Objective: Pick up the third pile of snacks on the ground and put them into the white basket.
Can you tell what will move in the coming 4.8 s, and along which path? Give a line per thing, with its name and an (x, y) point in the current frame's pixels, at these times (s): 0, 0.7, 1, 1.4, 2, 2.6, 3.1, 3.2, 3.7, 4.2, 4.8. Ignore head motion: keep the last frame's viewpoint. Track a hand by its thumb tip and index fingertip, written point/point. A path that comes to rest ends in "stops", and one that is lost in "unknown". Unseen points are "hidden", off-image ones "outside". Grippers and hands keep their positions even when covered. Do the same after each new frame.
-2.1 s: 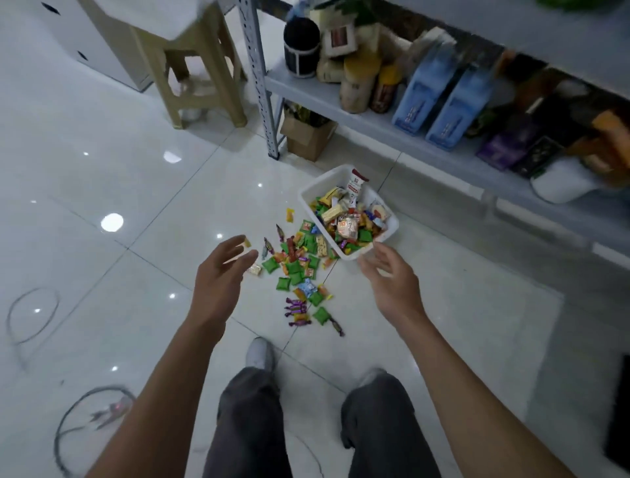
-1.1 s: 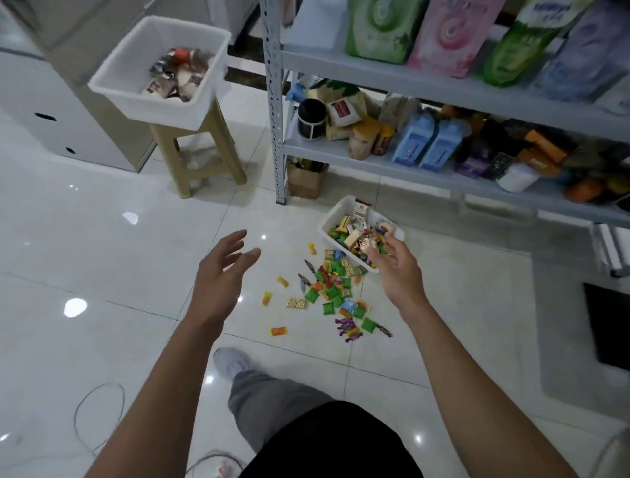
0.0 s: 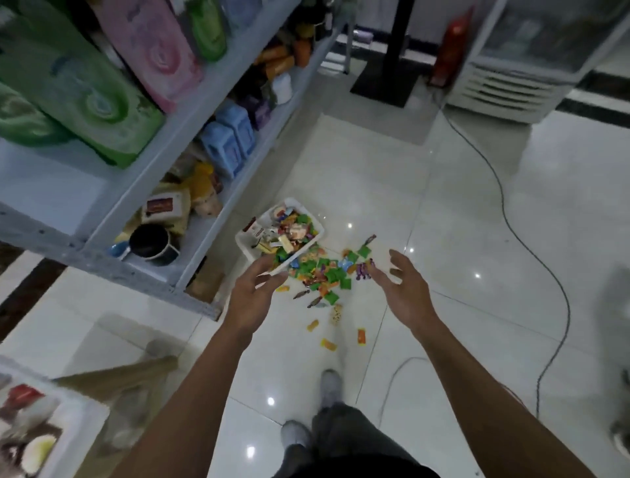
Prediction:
orange snack in yellow-edged wrapper: (361, 336) (361, 336) (361, 336) (361, 336) (363, 331) (360, 321) (358, 298) (355, 290) (309, 244) (275, 253) hidden
speckled nougat bar: (336, 313) (336, 313) (336, 313) (336, 313) (336, 313) (338, 316) (348, 283) (346, 274) (296, 231) (265, 243) (264, 245)
left hand: (284, 270)/(277, 254) (325, 219)/(327, 208) (337, 238)/(340, 230) (349, 279)/(353, 271) (352, 299)/(360, 293) (335, 315)/(345, 312) (346, 288)/(348, 278) (344, 279)/(345, 269) (298, 235)/(291, 226) (269, 246)/(261, 243) (283, 246)/(280, 236)
right hand: (373, 266)/(384, 251) (376, 241)/(400, 237) (370, 267)/(389, 265) (365, 306)/(380, 304) (358, 332)/(367, 327) (358, 318)/(363, 318) (359, 296)/(363, 295) (356, 287)/(360, 286) (308, 239)/(312, 239) (273, 247)/(274, 246) (297, 247)/(301, 241)

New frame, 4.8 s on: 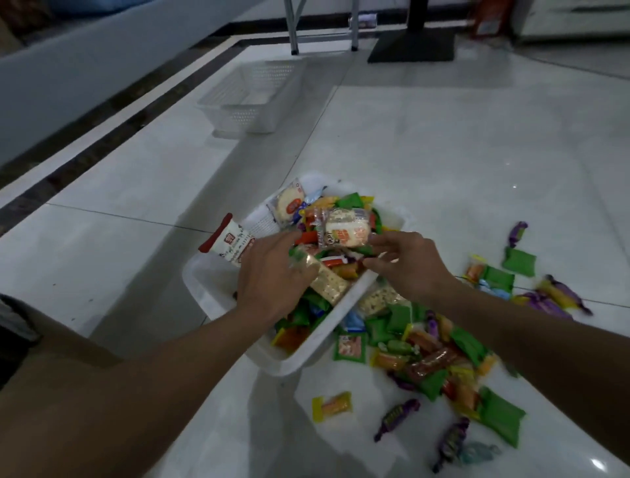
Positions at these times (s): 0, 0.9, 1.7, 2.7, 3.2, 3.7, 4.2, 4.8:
speckled nougat bar: (259, 279) (256, 291) (256, 291) (256, 291) (256, 291) hidden hidden hidden
green packet with picture label: (456, 304) (456, 304) (457, 308) (450, 253) (290, 227) (238, 271) hidden hidden
bunch of green candy packets: (487, 332) (487, 332) (490, 330) (532, 279) (341, 236) (254, 298) (298, 300) (298, 300)
left hand: (320, 262)/(303, 233) (477, 318)/(469, 281) (457, 321)/(466, 301) (454, 270)/(454, 252) (298, 243)/(294, 223) (250, 276)/(242, 259) (298, 262)/(291, 234) (505, 293)/(495, 257)
right hand: (363, 261)/(369, 241) (535, 358)/(517, 314) (501, 354)/(479, 325) (517, 304)/(522, 287) (343, 262)/(348, 247) (282, 314)/(278, 298) (347, 284)/(348, 256) (593, 335)/(618, 304)

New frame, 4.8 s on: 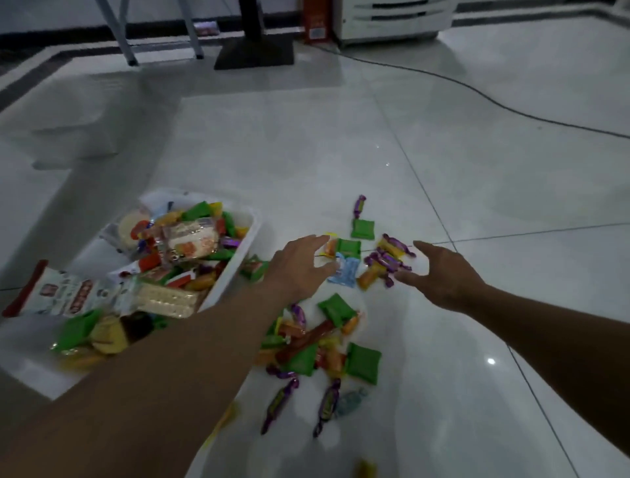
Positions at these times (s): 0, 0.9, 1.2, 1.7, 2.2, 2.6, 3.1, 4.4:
orange and purple candy bunch: (371, 275) (375, 272) (380, 273) (369, 277) (345, 273) (345, 275) (306, 251) (92, 326)
purple and yellow candy bunch: (395, 246) (391, 243) (397, 248) (412, 271) (402, 284) (400, 287) (356, 250) hidden
left hand: (336, 260)/(327, 232) (383, 277)/(385, 250) (384, 282)/(379, 265) (370, 283)/(363, 269) (346, 281)/(334, 267) (346, 284)/(336, 271) (307, 260)/(294, 254) (106, 317)/(92, 296)
right hand: (394, 273)/(410, 244) (388, 250)/(389, 240) (393, 256)/(401, 244) (411, 273)/(417, 273) (397, 292)/(405, 286) (393, 292)/(407, 296) (354, 253)/(354, 257) (152, 306)/(146, 276)

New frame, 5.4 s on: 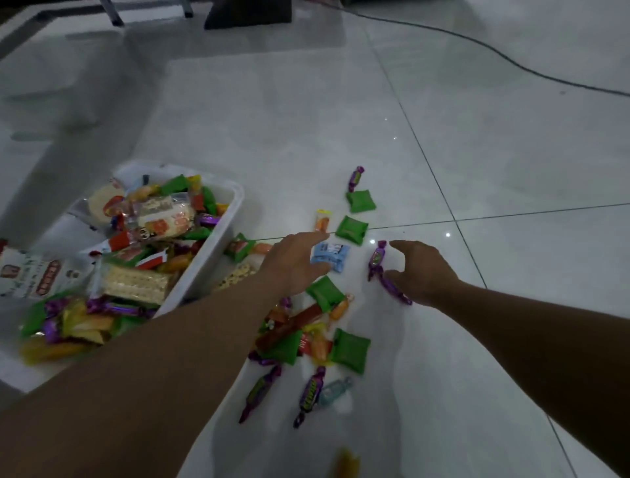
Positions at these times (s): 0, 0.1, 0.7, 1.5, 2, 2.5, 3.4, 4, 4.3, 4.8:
light blue snack packet: (330, 256) (330, 256) (339, 255) (318, 240) (199, 224) (45, 280) (43, 309) (36, 319) stops
pair of purple twist candies: (385, 273) (385, 273) (370, 262) (375, 253) (258, 219) (130, 260) (92, 311) (100, 309) stops
left hand: (331, 262)/(325, 230) (332, 263)/(329, 231) (330, 260)/(341, 241) (318, 247)/(319, 239) (199, 224)/(200, 229) (38, 284)/(45, 284) (42, 316)/(9, 285) (240, 250)/(222, 220) (306, 231)/(294, 202) (327, 223)/(327, 218)
right hand: (386, 271)/(390, 240) (383, 276)/(382, 245) (379, 278)/(368, 253) (368, 265)/(376, 267) (250, 227)/(258, 231) (119, 272)/(136, 275) (99, 313)/(116, 270) (298, 257)/(316, 210) (340, 234)/(357, 197) (341, 228)/(349, 190)

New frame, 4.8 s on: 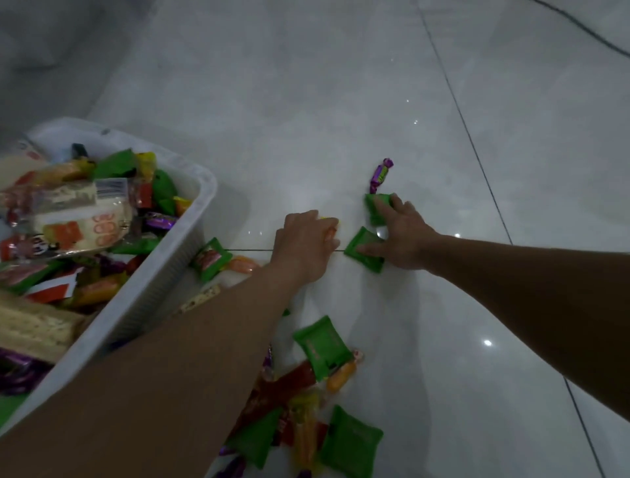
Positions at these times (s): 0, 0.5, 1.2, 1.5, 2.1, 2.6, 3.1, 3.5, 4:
small orange candy in clear wrapper: (330, 231) (303, 246) (153, 283) outside outside hidden hidden hidden hidden
pair of green square packets: (371, 233) (358, 256) (297, 296) (45, 346) outside outside stops
left hand: (336, 235)/(336, 227) (307, 252)/(311, 234) (178, 295)/(181, 261) outside outside outside (223, 394)/(218, 313) (260, 382)/(276, 321) (264, 371)/(273, 333)
right hand: (355, 244)/(371, 191) (347, 268)/(352, 229) (268, 329)/(282, 260) outside/(4, 295) outside (37, 428)/(91, 306) (276, 417)/(311, 313) (342, 403)/(325, 330) (327, 375)/(311, 327)

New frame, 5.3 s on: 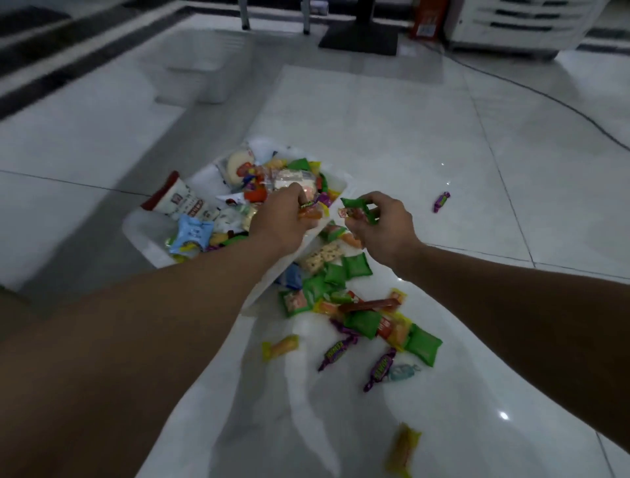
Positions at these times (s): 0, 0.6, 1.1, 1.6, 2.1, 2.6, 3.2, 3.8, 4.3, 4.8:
purple and orange wrapped sweets: (311, 211) (183, 240) hidden hidden hidden hidden hidden hidden hidden hidden
green packet with orange candy: (356, 209) (221, 203) hidden hidden hidden hidden hidden hidden hidden hidden
single purple twist candy: (441, 201) (441, 201) (441, 201) (441, 201) (441, 201) (439, 202) (427, 229) (410, 249) (387, 207) (261, 208)
green packet with red label: (332, 233) (332, 233) (332, 233) (332, 233) (332, 233) (332, 233) (346, 237) (362, 241) (355, 186) (222, 194)
left hand: (317, 220)/(304, 206) (195, 235)/(181, 231) (222, 225)/(204, 207) (341, 223)/(326, 193) (418, 210)/(403, 184) (396, 212)/(380, 193) (369, 241)/(345, 220) (365, 253)/(368, 239) (359, 194)/(357, 174) (218, 200)/(229, 188)
right hand: (345, 219)/(352, 203) (222, 208)/(231, 184) (257, 229)/(259, 201) (376, 232)/(394, 199) (444, 215)/(456, 193) (445, 208)/(441, 186) (435, 228)/(431, 228) (418, 250)/(418, 247) (397, 215)/(395, 213) (267, 213)/(265, 207)

